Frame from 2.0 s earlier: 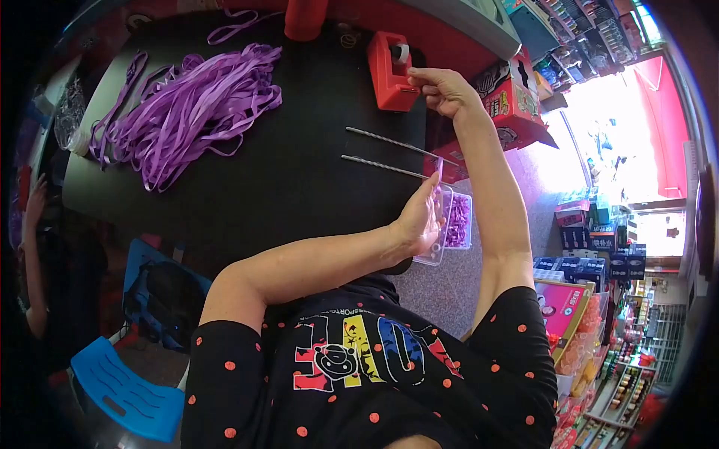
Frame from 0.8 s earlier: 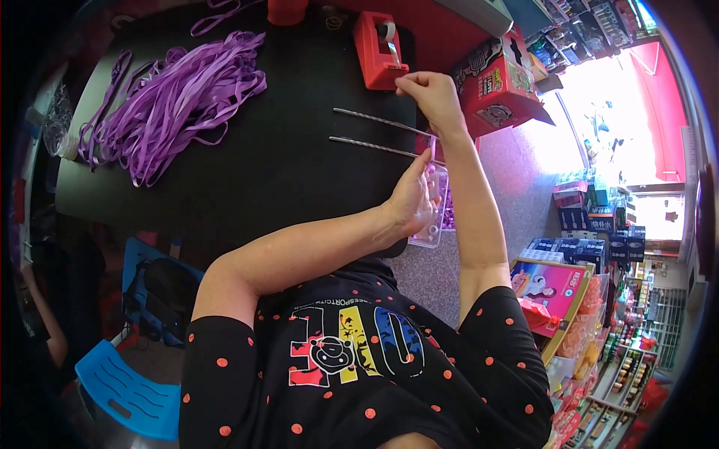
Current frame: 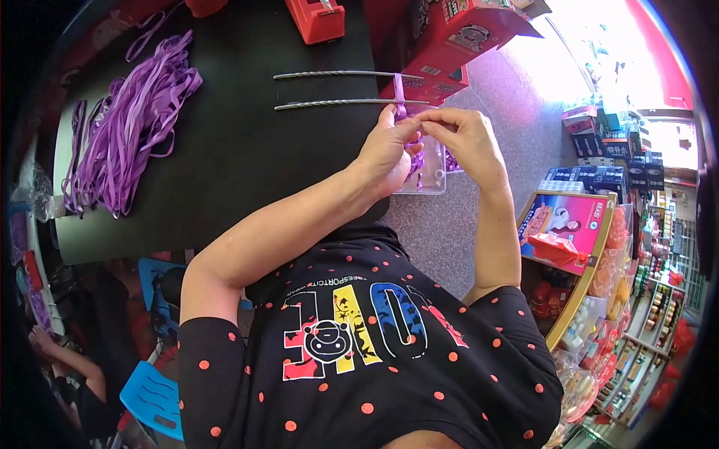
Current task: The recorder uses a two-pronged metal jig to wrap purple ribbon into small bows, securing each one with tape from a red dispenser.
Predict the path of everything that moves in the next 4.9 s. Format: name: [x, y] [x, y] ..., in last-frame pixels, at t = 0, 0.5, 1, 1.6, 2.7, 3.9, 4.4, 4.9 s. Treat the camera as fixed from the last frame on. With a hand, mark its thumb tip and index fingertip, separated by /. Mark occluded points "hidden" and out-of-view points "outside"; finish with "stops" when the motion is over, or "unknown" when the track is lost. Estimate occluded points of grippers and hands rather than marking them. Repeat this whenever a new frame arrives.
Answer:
piece of clear tape: [418, 120] [432, 113] [427, 105] hidden hidden hidden hidden hidden
left hand: [419, 116]/[407, 103] [422, 121]/[408, 105] [426, 122]/[408, 102] [427, 120]/[410, 103] [418, 134]/[398, 110] [419, 140]/[409, 110] stops
right hand: [428, 126]/[425, 117] [445, 120]/[445, 109] [439, 98]/[434, 99] [404, 93]/[406, 94] [398, 97]/[378, 91] [402, 93]/[397, 95] [410, 90]/[406, 96] [413, 93]/[404, 99]

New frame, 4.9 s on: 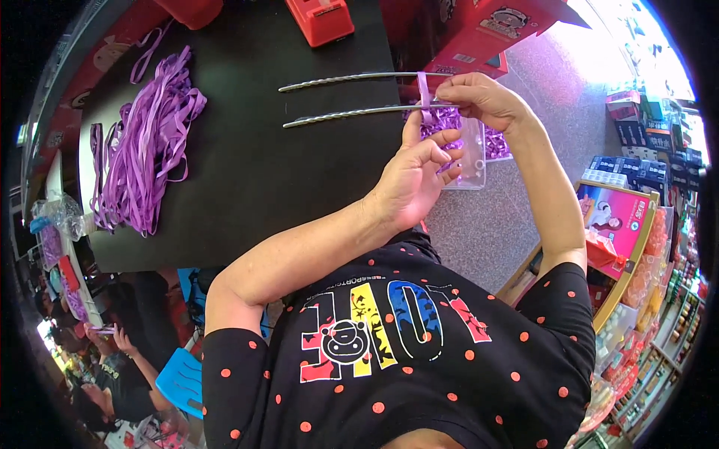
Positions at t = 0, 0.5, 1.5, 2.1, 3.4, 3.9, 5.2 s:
purple ribbon loop: hidden hidden hidden hidden hidden [335, 213] [532, 94]
left hand: [445, 156]/[434, 108] [439, 151]/[434, 110] [443, 152]/[431, 109] [438, 144]/[434, 105] [185, 130]/[176, 128] [414, 256]/[410, 244] [529, 83]/[522, 87]
right hand: [443, 91]/[434, 97] [422, 95]/[408, 97] [437, 102]/[419, 97] [446, 93]/[431, 89] [484, 100]/[482, 96] [467, 238]/[414, 184] [532, 124]/[532, 111]

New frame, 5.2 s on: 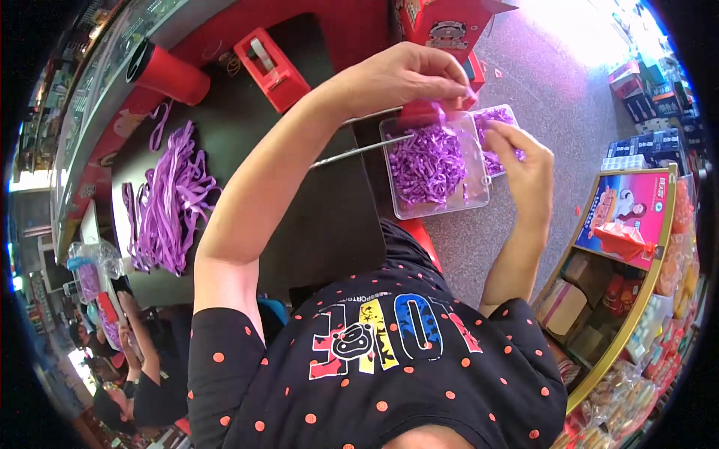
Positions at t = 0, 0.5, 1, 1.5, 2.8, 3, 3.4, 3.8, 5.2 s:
purple ribbon loop: [476, 103] [378, 119] [390, 119] [377, 125] [397, 133] [395, 133] [387, 145] stops
left hand: [460, 96]/[461, 101] [368, 104]/[365, 101] [377, 108]/[379, 102] [371, 119]/[367, 112] stops
right hand: [489, 133]/[488, 119] [396, 127]/[389, 127] [388, 132]/[378, 133] [386, 127]/[381, 113] [411, 157]/[408, 154] [417, 151]/[411, 149] [399, 171]/[401, 169] [394, 173]/[391, 173] [400, 170]/[395, 173]

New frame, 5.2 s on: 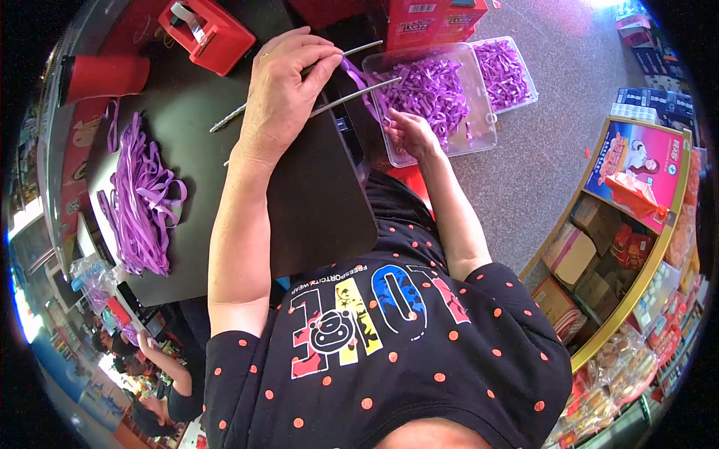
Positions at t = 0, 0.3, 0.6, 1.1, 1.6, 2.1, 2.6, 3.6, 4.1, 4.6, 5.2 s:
purple ribbon loop: [366, 90] [372, 85] [373, 83] [366, 90] [364, 92] [368, 97] [389, 137] [395, 118] [341, 4] [374, 65] [385, 118]
left hand: [336, 60]/[334, 49] [336, 60]/[334, 49] [336, 59]/[334, 48] [336, 59]/[334, 48] [337, 60]/[334, 49] [338, 58]/[334, 49] [339, 45]/[338, 39] [351, 37]/[350, 35] [340, 61]/[347, 49] [332, 63]/[338, 50] [336, 56]/[344, 42]
right hand: [391, 113]/[387, 117] [399, 107]/[387, 111] [392, 115]/[386, 111] [386, 113]/[385, 115] [379, 120]/[388, 116] [389, 143]/[388, 136] [421, 225]/[422, 222] [421, 400]/[419, 333] outside outside [445, 191]/[440, 158]

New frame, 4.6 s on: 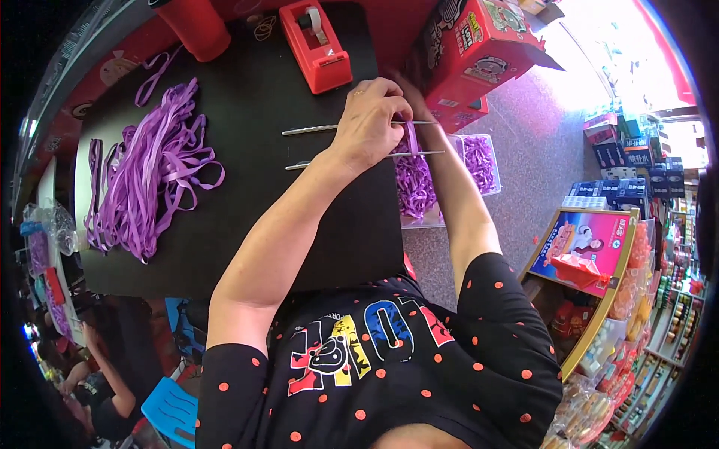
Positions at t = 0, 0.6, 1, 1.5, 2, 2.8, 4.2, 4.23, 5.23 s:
purple ribbon loop: [411, 137] [419, 178] [428, 178] [419, 110] [416, 139] [419, 139] hidden hidden [419, 135]
piece of clear tape: hidden hidden hidden hidden hidden hidden [339, 22] [341, 21] [352, 58]
left hand: [397, 124]/[407, 117] [400, 120]/[410, 112] [399, 120]/[411, 113] [384, 89]/[394, 71] [377, 79]/[395, 63] [414, 138]/[451, 151] unknown
right hand: [400, 75]/[389, 70] [449, 242]/[446, 218] [483, 239]/[477, 199] [456, 63]/[441, 46] [434, 165]/[423, 152] [444, 138]/[439, 135] [345, 22]/[351, 29] [348, 20]/[353, 27] [354, 60]/[360, 67]

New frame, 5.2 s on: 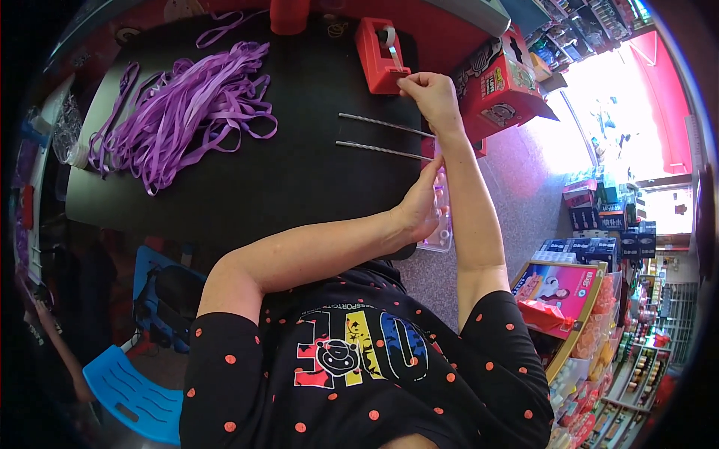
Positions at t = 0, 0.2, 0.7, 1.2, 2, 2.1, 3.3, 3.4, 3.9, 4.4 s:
piece of clear tape: [399, 76] [434, 131] [451, 181] [456, 182] hidden hidden hidden hidden hidden hidden
left hand: [438, 153]/[453, 160] [440, 161]/[448, 169] [452, 179]/[438, 163] [451, 186]/[439, 165] [457, 186]/[436, 163] [457, 186]/[437, 163] [446, 192]/[425, 169] [446, 193]/[425, 169] [445, 197]/[429, 165] [443, 197]/[430, 165]
right hand: [400, 78]/[402, 86] [445, 119]/[434, 125] [459, 188]/[455, 182] [462, 189]/[461, 178] [439, 150]/[439, 150] [439, 149]/[439, 149] [429, 156]/[410, 153] [430, 156]/[414, 155] [440, 154]/[433, 156] [448, 152]/[440, 154]

